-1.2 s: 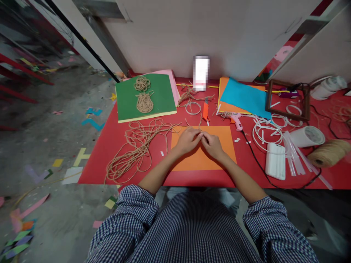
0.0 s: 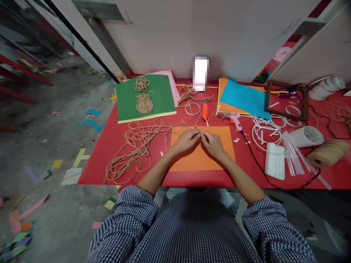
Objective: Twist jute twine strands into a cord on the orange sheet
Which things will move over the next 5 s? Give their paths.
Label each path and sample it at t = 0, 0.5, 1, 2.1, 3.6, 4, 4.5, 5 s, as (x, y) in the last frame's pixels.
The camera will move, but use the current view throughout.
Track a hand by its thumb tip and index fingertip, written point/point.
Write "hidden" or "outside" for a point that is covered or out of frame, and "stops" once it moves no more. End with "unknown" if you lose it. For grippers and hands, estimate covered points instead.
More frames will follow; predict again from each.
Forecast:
right hand: (202, 136)/(202, 141) (201, 136)/(201, 141) (202, 135)/(203, 141) (203, 134)/(203, 133) (198, 136)/(203, 142) (199, 138)/(201, 141) (202, 134)/(202, 139) (200, 136)/(199, 142)

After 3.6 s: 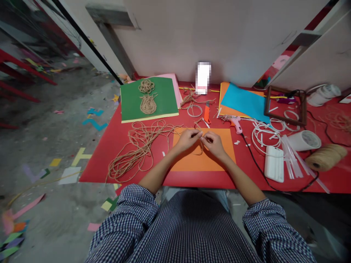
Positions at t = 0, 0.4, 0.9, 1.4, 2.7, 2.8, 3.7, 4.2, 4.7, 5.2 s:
left hand: (203, 134)/(198, 140) (203, 136)/(200, 142) (202, 135)/(201, 140) (201, 136)/(200, 140) (204, 138)/(205, 139) unknown
right hand: (200, 137)/(205, 143) (201, 139)/(202, 143) (204, 135)/(204, 141) (202, 138)/(201, 143) (208, 132)/(204, 137) (209, 131)/(206, 136) (203, 137)/(204, 143) (202, 138)/(201, 143) (202, 137)/(202, 143) (204, 136)/(202, 143)

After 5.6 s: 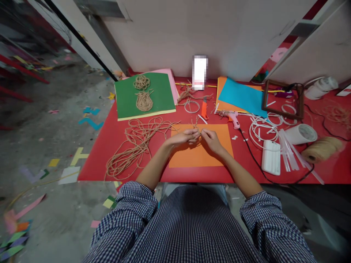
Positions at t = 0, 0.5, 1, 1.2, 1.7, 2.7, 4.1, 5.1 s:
left hand: (201, 135)/(195, 139) (200, 133)/(196, 140) (199, 130)/(196, 137) (196, 124)/(195, 131) (200, 130)/(196, 136) (198, 135)/(198, 136) (199, 128)/(201, 131) (200, 130)/(196, 137)
right hand: (201, 131)/(204, 139) (200, 134)/(202, 140) (196, 140)/(196, 142) (190, 152)/(192, 152) unknown

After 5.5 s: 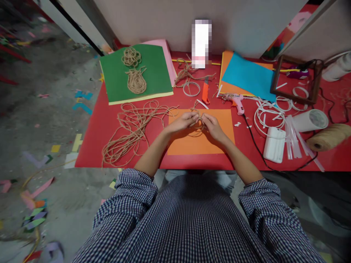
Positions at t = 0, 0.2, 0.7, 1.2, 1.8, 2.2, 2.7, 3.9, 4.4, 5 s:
left hand: (201, 117)/(195, 123) (201, 116)/(196, 122) (203, 119)/(198, 125) (203, 116)/(199, 123) (201, 117)/(198, 125) (200, 118)/(195, 124) (196, 106)/(193, 115) (196, 113)/(198, 114) (201, 121)/(201, 122) (193, 108)/(196, 110)
right hand: (201, 115)/(205, 124) (200, 116)/(203, 124) (200, 119)/(200, 125) (201, 116)/(201, 124) (202, 118)/(202, 122) (199, 121)/(200, 125) (190, 135)/(191, 136) (201, 119)/(201, 123) (201, 116)/(198, 120) (208, 111)/(207, 119)

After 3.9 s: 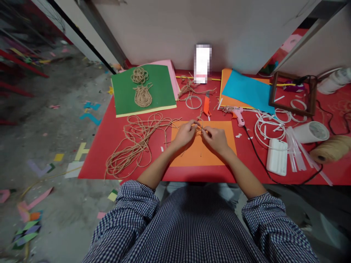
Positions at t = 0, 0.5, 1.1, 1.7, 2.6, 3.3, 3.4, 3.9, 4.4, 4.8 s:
left hand: (198, 126)/(200, 126) (202, 133)/(202, 134) (194, 121)/(198, 122) (202, 129)/(200, 136) (202, 129)/(202, 132) (201, 130)/(203, 131) (201, 131)/(202, 133) (201, 129)/(200, 134) (203, 128)/(198, 134) (201, 127)/(196, 132)
right hand: (203, 131)/(202, 134) (202, 128)/(199, 132) (209, 124)/(209, 131) (202, 130)/(203, 136) unknown

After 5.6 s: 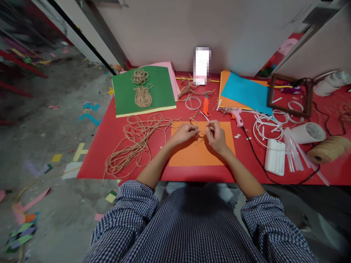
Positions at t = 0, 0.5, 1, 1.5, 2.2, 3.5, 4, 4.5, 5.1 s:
left hand: (200, 132)/(197, 137) (197, 122)/(195, 129) (199, 127)/(199, 132) (198, 133)/(200, 132) (199, 129)/(201, 128) (202, 129)/(200, 135) (201, 126)/(200, 133) (201, 127)/(196, 133) (203, 130)/(195, 137)
right hand: (206, 130)/(205, 128) (193, 144)/(191, 141) (204, 130)/(207, 124) (204, 130)/(202, 132) (203, 133)/(203, 135) stops

